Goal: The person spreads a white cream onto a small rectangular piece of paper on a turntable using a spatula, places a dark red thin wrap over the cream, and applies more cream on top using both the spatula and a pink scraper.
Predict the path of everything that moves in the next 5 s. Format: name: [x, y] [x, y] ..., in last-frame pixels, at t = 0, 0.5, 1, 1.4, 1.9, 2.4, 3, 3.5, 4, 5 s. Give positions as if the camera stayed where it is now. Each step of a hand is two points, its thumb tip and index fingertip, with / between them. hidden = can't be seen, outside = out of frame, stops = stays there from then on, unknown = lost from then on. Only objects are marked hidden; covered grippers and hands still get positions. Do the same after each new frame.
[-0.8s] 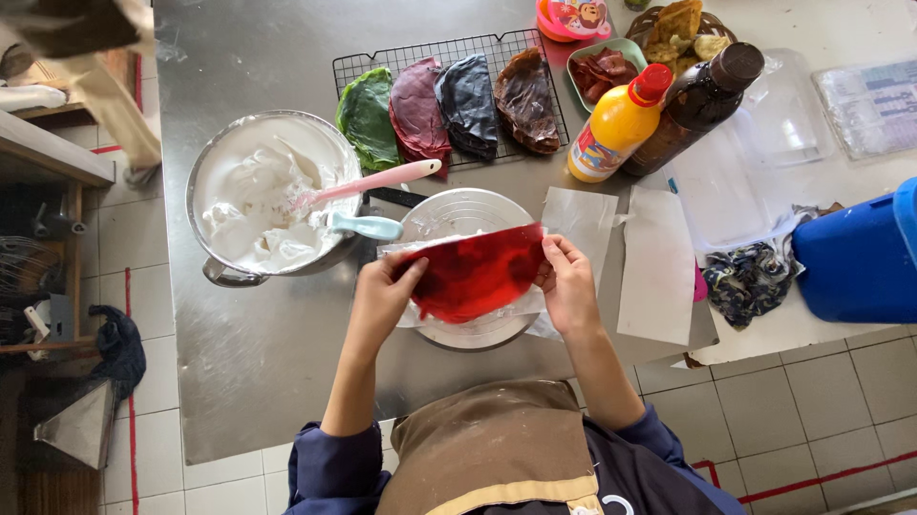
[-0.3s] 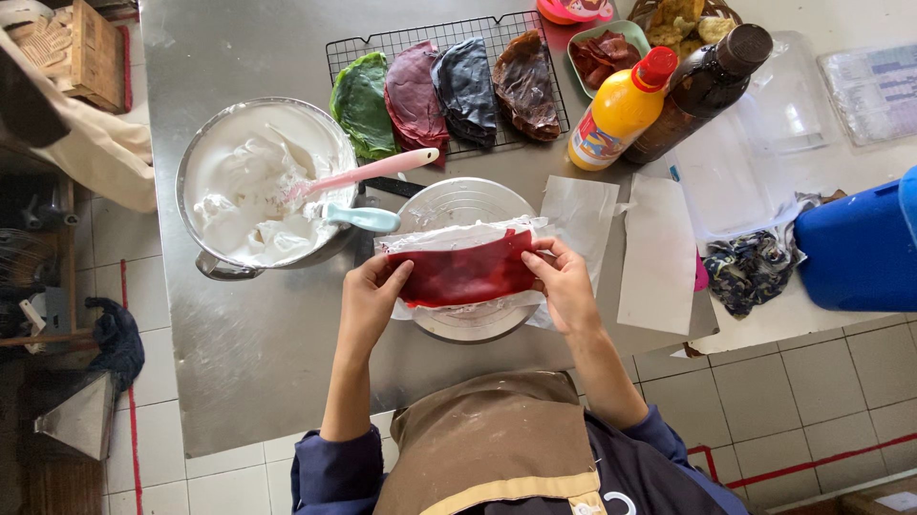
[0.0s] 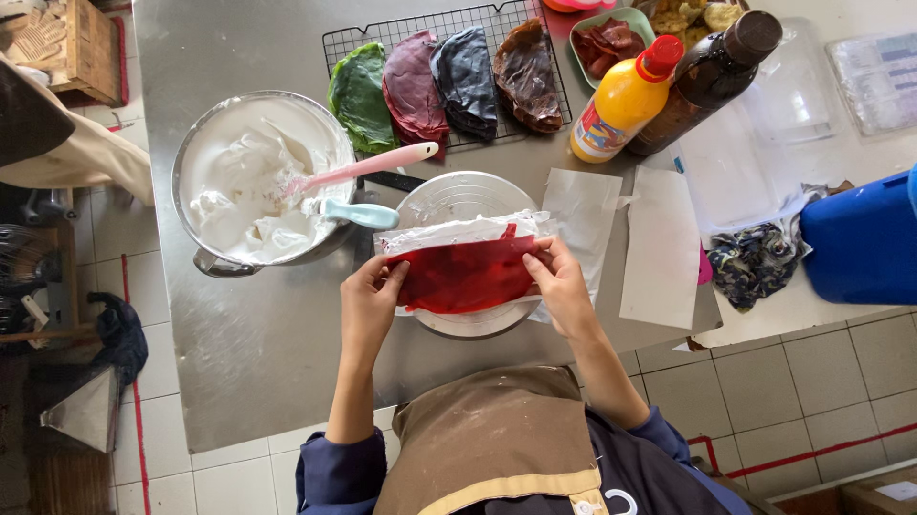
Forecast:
dark red half-round wrap: [463, 275] [462, 268] [462, 258] [460, 266] [460, 261] [458, 257] [460, 257] [450, 257] [457, 255] [447, 256]
left hand: [404, 266]/[404, 263] [407, 258]/[408, 254] [403, 249]/[402, 243] [403, 251]/[401, 248] [403, 250]/[397, 254] [401, 248]/[389, 255] [393, 240]/[382, 244] [511, 284]/[493, 240] [520, 284]/[511, 246] [500, 255]/[495, 251]
right hand: [529, 257]/[525, 252] [523, 253]/[521, 249] [523, 240]/[520, 239] [522, 249]/[522, 248] [520, 240]/[522, 238] [518, 238]/[522, 234] [518, 241]/[528, 240] [513, 261]/[506, 253] [535, 242]/[539, 239] [515, 254]/[522, 238]

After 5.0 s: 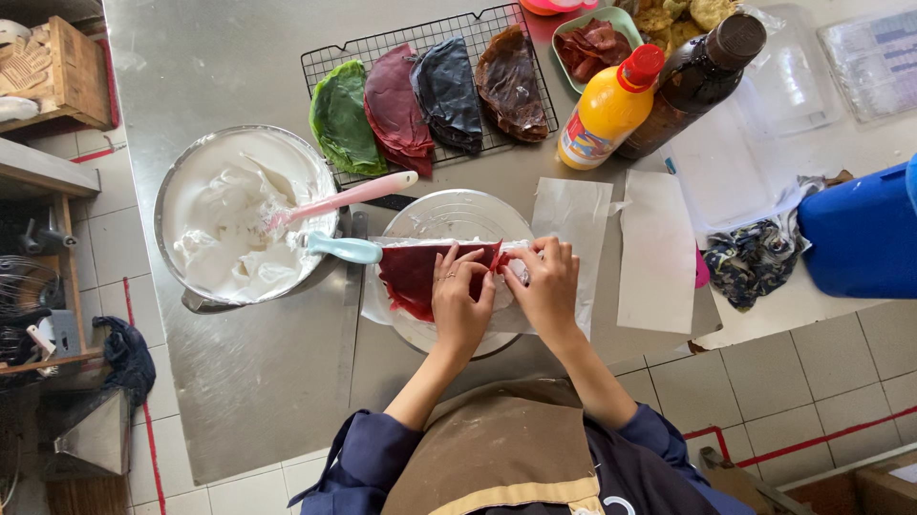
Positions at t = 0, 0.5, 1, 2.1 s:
left hand: [488, 275]/[483, 271] [492, 279]/[489, 277] [495, 280]/[492, 277] [509, 309]/[504, 299]
right hand: [505, 270]/[510, 255] [507, 263]/[513, 256] [520, 266]/[526, 258] [522, 265]/[526, 257]

